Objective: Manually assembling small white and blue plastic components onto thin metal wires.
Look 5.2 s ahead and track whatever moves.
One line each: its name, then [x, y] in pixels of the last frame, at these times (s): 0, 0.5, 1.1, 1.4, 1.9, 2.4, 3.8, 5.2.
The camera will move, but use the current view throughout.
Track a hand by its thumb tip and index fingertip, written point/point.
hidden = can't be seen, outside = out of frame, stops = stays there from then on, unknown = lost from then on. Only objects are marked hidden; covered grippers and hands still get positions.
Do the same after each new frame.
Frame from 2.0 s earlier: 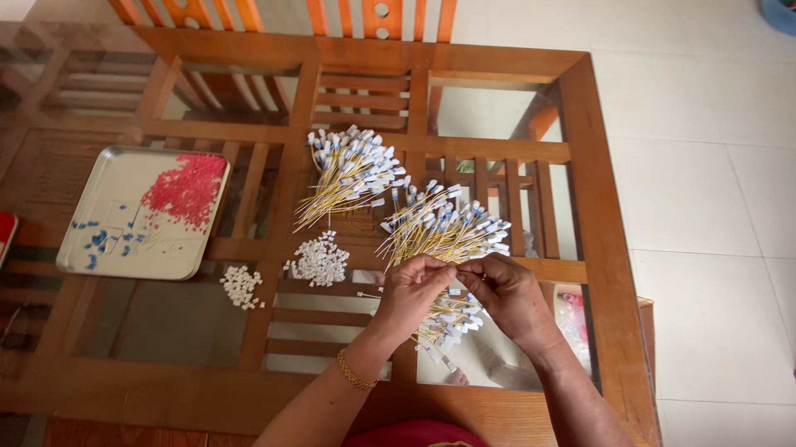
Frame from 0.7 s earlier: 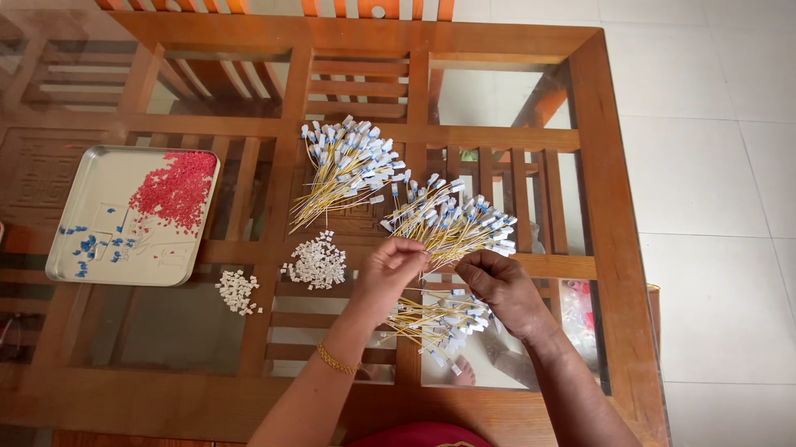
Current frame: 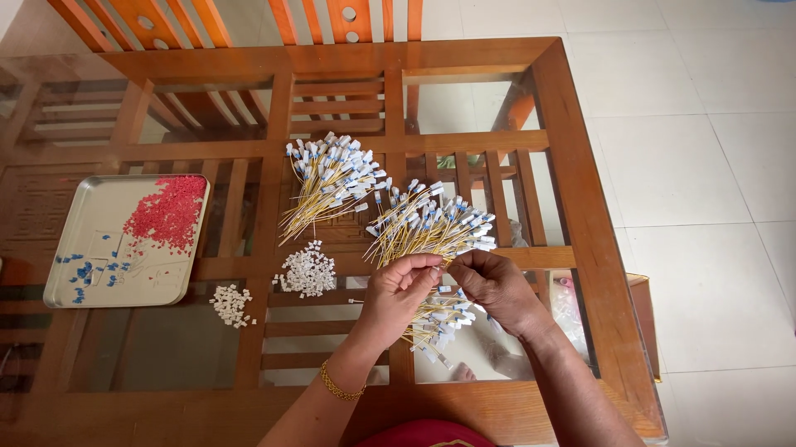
yellow wire with white and blue connector: [445, 264] [444, 266] [443, 267] [443, 268] [440, 271] [439, 270] [438, 286] hidden
yellow wire with white and blue connector: hidden hidden hidden hidden hidden hidden [411, 197] [442, 266]
left hand: [435, 275]/[441, 265] [431, 273]/[437, 262] [430, 273]/[436, 265] [430, 273]/[436, 267] [430, 274]/[436, 268] [430, 273]/[434, 268] [411, 196]/[403, 201] [437, 274]/[438, 273]
right hand: [453, 269]/[449, 271] [451, 272]/[448, 273] [448, 273]/[447, 280] [448, 272]/[447, 281] [445, 274]/[447, 276] [445, 275]/[441, 275] [425, 293]/[427, 288] [448, 275]/[446, 264]

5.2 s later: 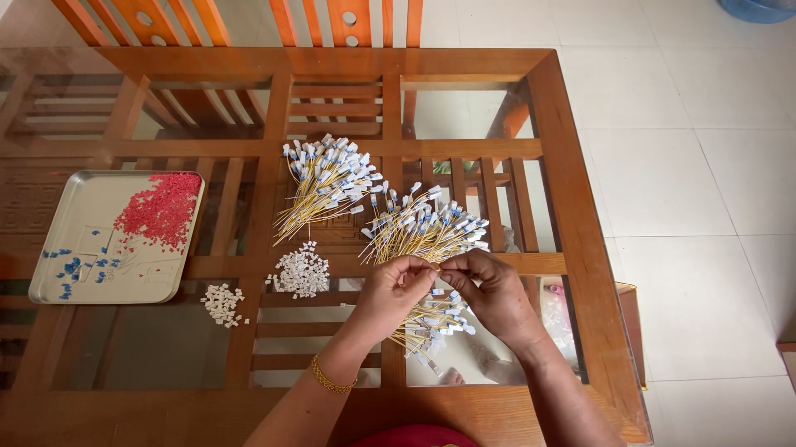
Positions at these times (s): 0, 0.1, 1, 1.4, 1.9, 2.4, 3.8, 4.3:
yellow wire with white and blue connector: [440, 269] [441, 268] [436, 276] [437, 274] [432, 280] [435, 285] [444, 282] [445, 279]
left hand: [435, 277]/[436, 276] [435, 276]/[436, 274] [428, 281]/[430, 277] [381, 259]/[380, 257] [353, 260]/[329, 239] [352, 247]/[348, 243] [428, 287]/[435, 279] [428, 286]/[435, 278]
right hand: [446, 279]/[444, 267] [445, 277]/[444, 269] [444, 284]/[441, 284] [440, 280]/[444, 279] [438, 280]/[442, 283] [441, 283]/[444, 285] [448, 286]/[446, 291] [447, 288]/[451, 290]

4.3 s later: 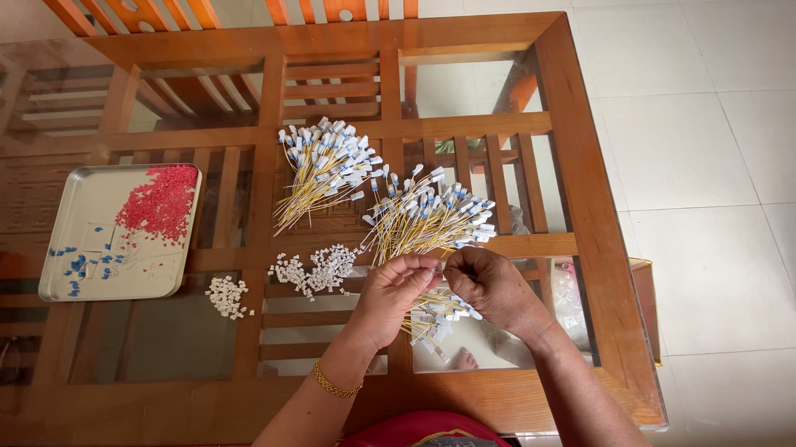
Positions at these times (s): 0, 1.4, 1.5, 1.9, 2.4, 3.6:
yellow wire with white and blue connector: [444, 264] [438, 266] [438, 266] [436, 266] [429, 267] [417, 273]
left hand: [427, 272]/[434, 264] [423, 270]/[429, 261] [423, 270]/[429, 261] [429, 274]/[435, 266] [420, 271]/[425, 266] [391, 285]/[392, 272]
right hand: [447, 274]/[450, 275] [446, 272]/[444, 272] [445, 272]/[444, 272] [441, 274]/[443, 274] [432, 269]/[433, 276] [446, 163]/[435, 155]

